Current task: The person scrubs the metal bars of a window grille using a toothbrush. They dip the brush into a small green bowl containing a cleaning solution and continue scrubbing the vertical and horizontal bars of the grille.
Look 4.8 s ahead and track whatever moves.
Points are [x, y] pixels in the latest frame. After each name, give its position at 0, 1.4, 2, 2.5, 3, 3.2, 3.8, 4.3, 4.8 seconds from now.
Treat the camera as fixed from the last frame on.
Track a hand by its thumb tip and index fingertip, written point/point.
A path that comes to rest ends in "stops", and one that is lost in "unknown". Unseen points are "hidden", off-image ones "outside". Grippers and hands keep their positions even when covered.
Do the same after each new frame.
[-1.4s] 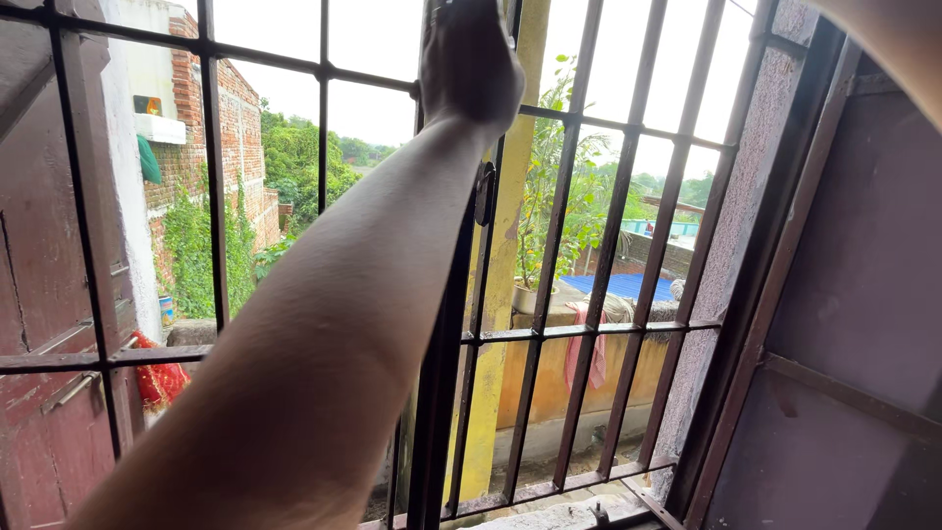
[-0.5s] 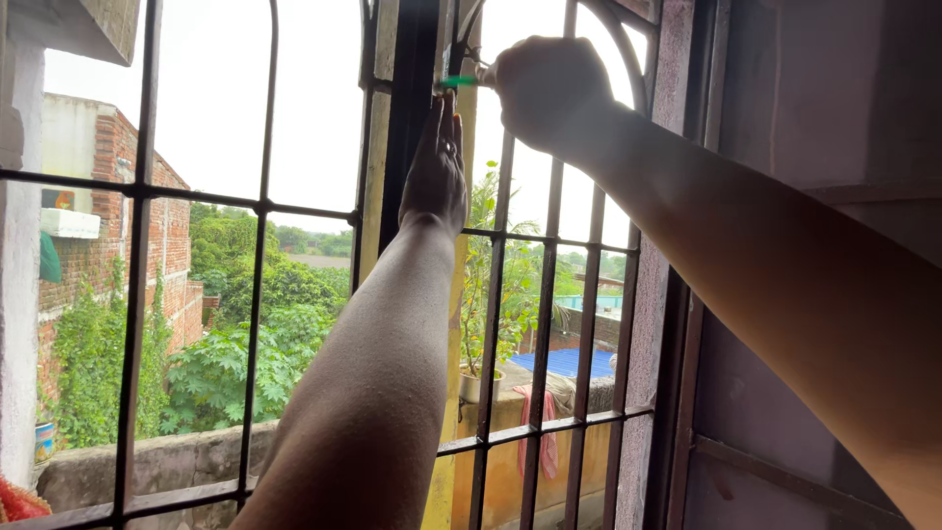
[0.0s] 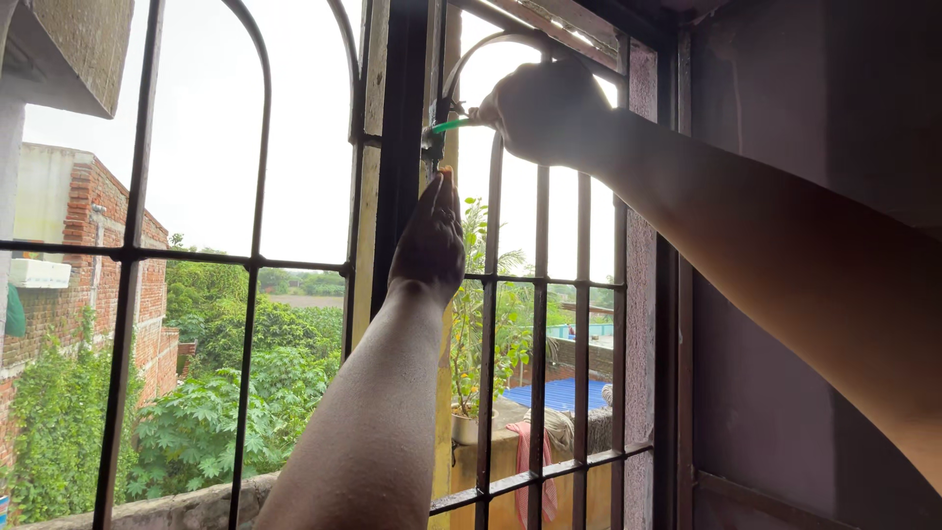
green toothbrush: [458, 124] outside outside outside [461, 29] outside outside outside [462, 35]
left hand: [453, 225]/[451, 184] [420, 117]/[409, 63] [423, 127]/[411, 78] [426, 128]/[415, 81] [426, 125]/[416, 82] [424, 121]/[412, 80] [429, 67]/[420, 58] [431, 62]/[411, 19] [435, 65]/[413, 19]
right hand: [501, 112]/[491, 118] outside outside outside [475, 12]/[470, 30] outside outside/[452, 12] outside/[485, 3] [478, 29]/[479, 44]

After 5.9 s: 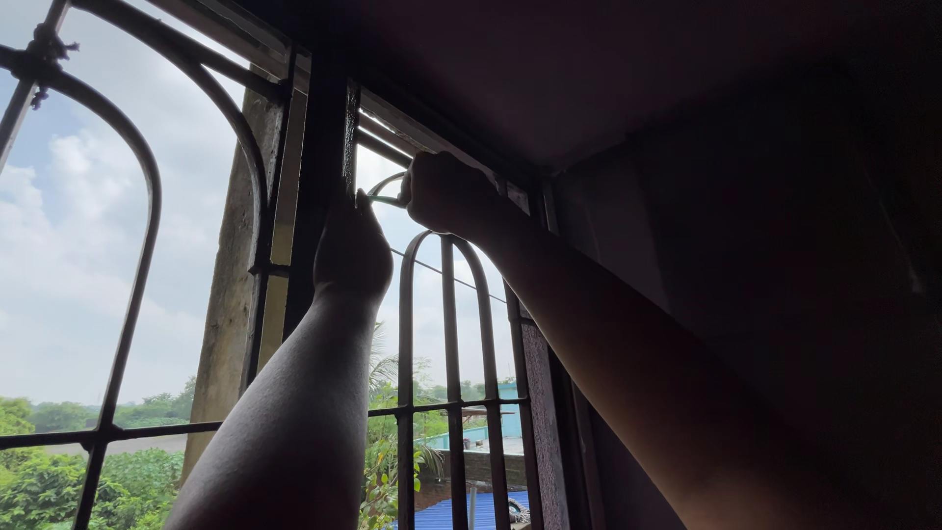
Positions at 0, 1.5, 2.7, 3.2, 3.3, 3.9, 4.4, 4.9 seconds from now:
green toothbrush: [391, 200] [430, 174] [416, 176] [393, 144] [399, 167] [470, 147] [389, 142] [397, 128]
left hand: [366, 213]/[350, 190] [356, 224]/[346, 209] [353, 236]/[346, 200] [356, 211]/[349, 193] [362, 218]/[351, 183] [356, 225]/[349, 189] stops
right hand: [418, 198]/[413, 203] [451, 177]/[447, 180] [450, 182]/[436, 175] [437, 134]/[412, 133] [439, 158]/[418, 157] [491, 141]/[485, 148] [415, 130]/[412, 133] [428, 122]/[414, 120]

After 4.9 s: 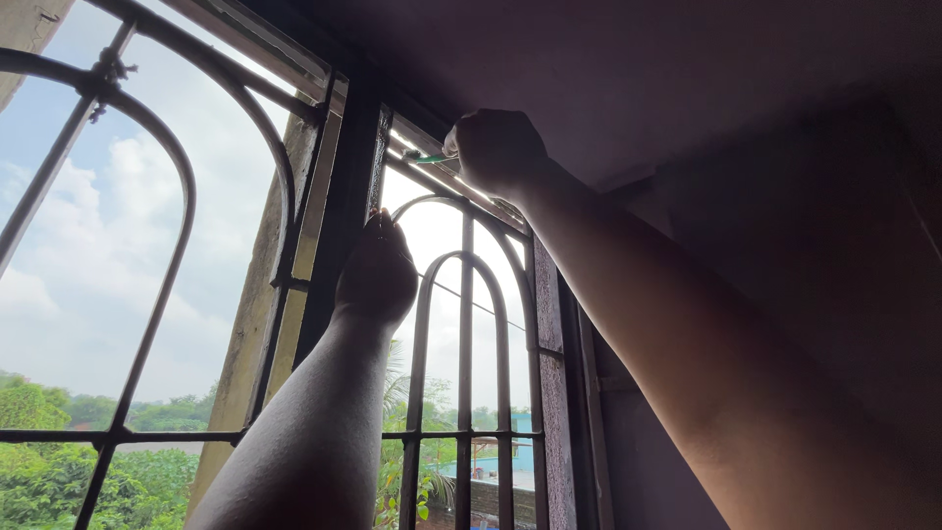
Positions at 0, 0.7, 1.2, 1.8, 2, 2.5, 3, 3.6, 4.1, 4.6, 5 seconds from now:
green toothbrush: [437, 158] [460, 185] [430, 189] [438, 199] [430, 207] [408, 230] [415, 218] [466, 220] [497, 247] [507, 250] [503, 231]
left hand: [388, 243]/[383, 213] [388, 243]/[383, 214] [392, 246]/[385, 219] [387, 253]/[384, 218] [401, 241]/[383, 208] [407, 258]/[391, 253] [405, 239]/[388, 216] [414, 244]/[410, 214] [421, 274]/[413, 195] [458, 309]/[469, 271] [467, 275]/[460, 262]
right hand: [468, 154]/[454, 151] [482, 173]/[484, 179] [455, 180]/[455, 192] [460, 187]/[461, 198] [455, 190]/[458, 200] [413, 218]/[415, 242] [453, 203]/[448, 213] [487, 243]/[481, 238] [517, 254]/[517, 259] [536, 247]/[521, 248] [518, 234]/[525, 248]

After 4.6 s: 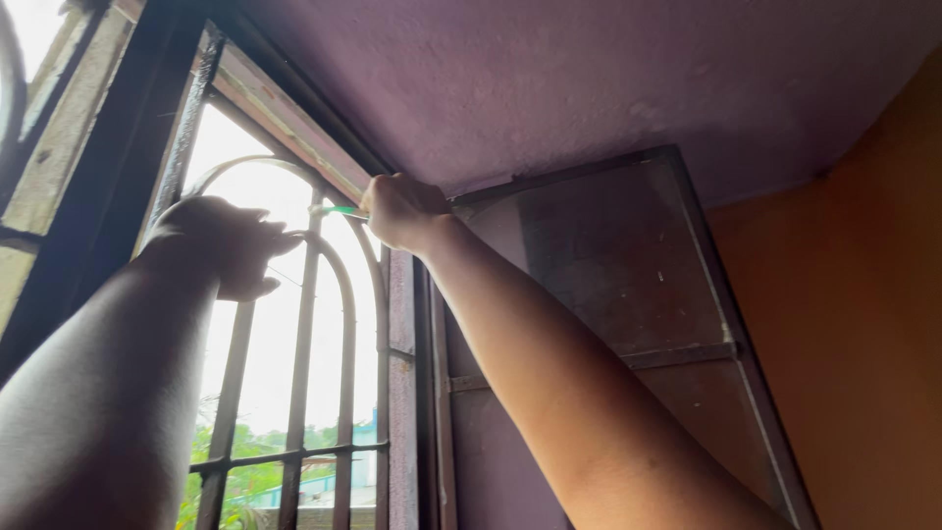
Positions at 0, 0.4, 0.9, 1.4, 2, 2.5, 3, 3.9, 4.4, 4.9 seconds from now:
green toothbrush: [346, 211] [343, 187] [324, 193] [321, 200] [384, 208] [334, 201] [341, 197] [369, 208] [359, 209] [387, 259]
left hand: [273, 280]/[294, 234] [294, 241]/[287, 224] [280, 233]/[261, 256] [269, 238]/[265, 250] [264, 238]/[254, 254] [264, 234]/[261, 249] [262, 233]/[259, 245] [273, 235]/[270, 249] [338, 293]/[309, 220] [358, 294]/[311, 214]
right hand: [383, 211]/[365, 212] [361, 192]/[370, 213] [348, 191]/[363, 209] [332, 191]/[352, 206] [407, 223]/[398, 221] [346, 211]/[345, 211] [358, 204]/[362, 210] [382, 205]/[394, 200] [383, 189]/[393, 201] [401, 250]/[404, 254]

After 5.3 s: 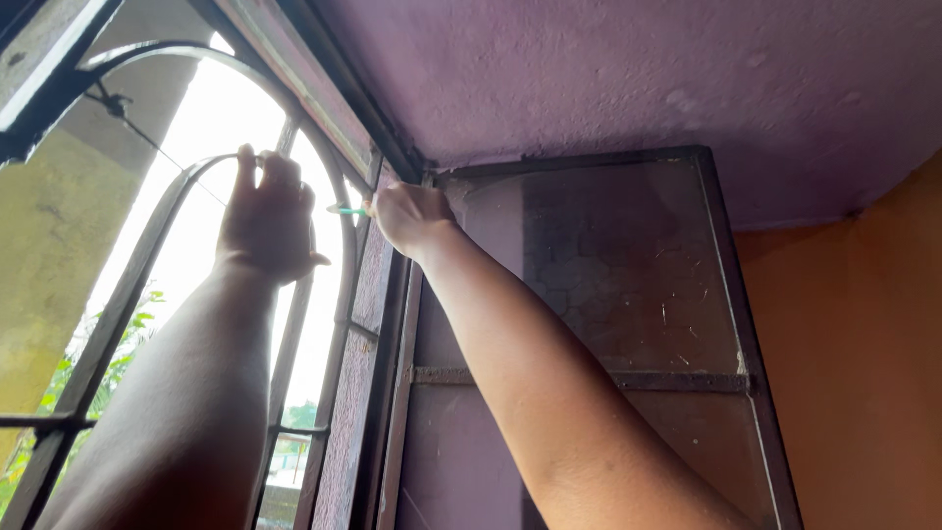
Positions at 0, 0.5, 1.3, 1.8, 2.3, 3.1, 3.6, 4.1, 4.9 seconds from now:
green toothbrush: [355, 211] [367, 280] [387, 280] [425, 235] [399, 244] [385, 229] [374, 189] [366, 165] [427, 272]
left hand: [324, 260]/[285, 180] [327, 260]/[292, 180] [338, 280]/[316, 241] [333, 279]/[314, 235] [335, 274]/[307, 235] [335, 271]/[313, 237] [338, 269]/[310, 237] [336, 257]/[307, 170] [331, 266]/[307, 181]
right hand: [383, 204]/[383, 220] [391, 281]/[383, 284] [415, 286]/[399, 281] [448, 247]/[439, 236] [423, 253]/[412, 252] [402, 228]/[414, 243] [393, 190]/[394, 186] [387, 170]/[376, 173] [438, 280]/[426, 286]

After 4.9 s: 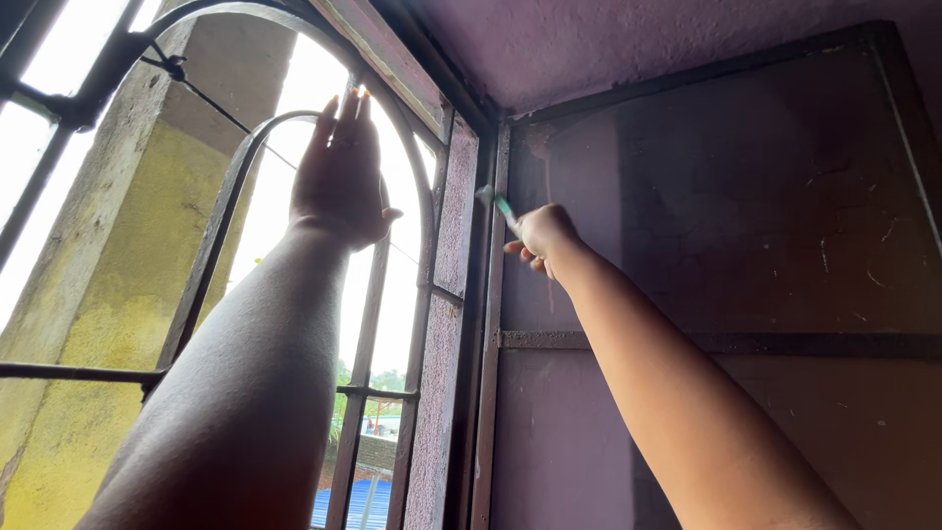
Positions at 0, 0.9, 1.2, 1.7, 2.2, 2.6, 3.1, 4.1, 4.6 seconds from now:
green toothbrush: [505, 211] [438, 239] [459, 291] [480, 303] [468, 315] [473, 309] [418, 346] [438, 269] [440, 263]
left hand: [395, 206]/[359, 107] [375, 288]/[341, 227] [360, 308]/[346, 270] [375, 317]/[346, 277] [369, 315]/[338, 275] [360, 301]/[339, 278] [335, 327]/[339, 275] [340, 321]/[339, 271] [343, 321]/[338, 271]
right hand: [517, 219]/[505, 227] [449, 238]/[446, 257] [480, 304]/[473, 300] [506, 315]/[501, 321] [493, 307]/[488, 315] [495, 303]/[497, 307] [470, 334]/[429, 333] [477, 238]/[449, 248] [478, 236]/[454, 245]

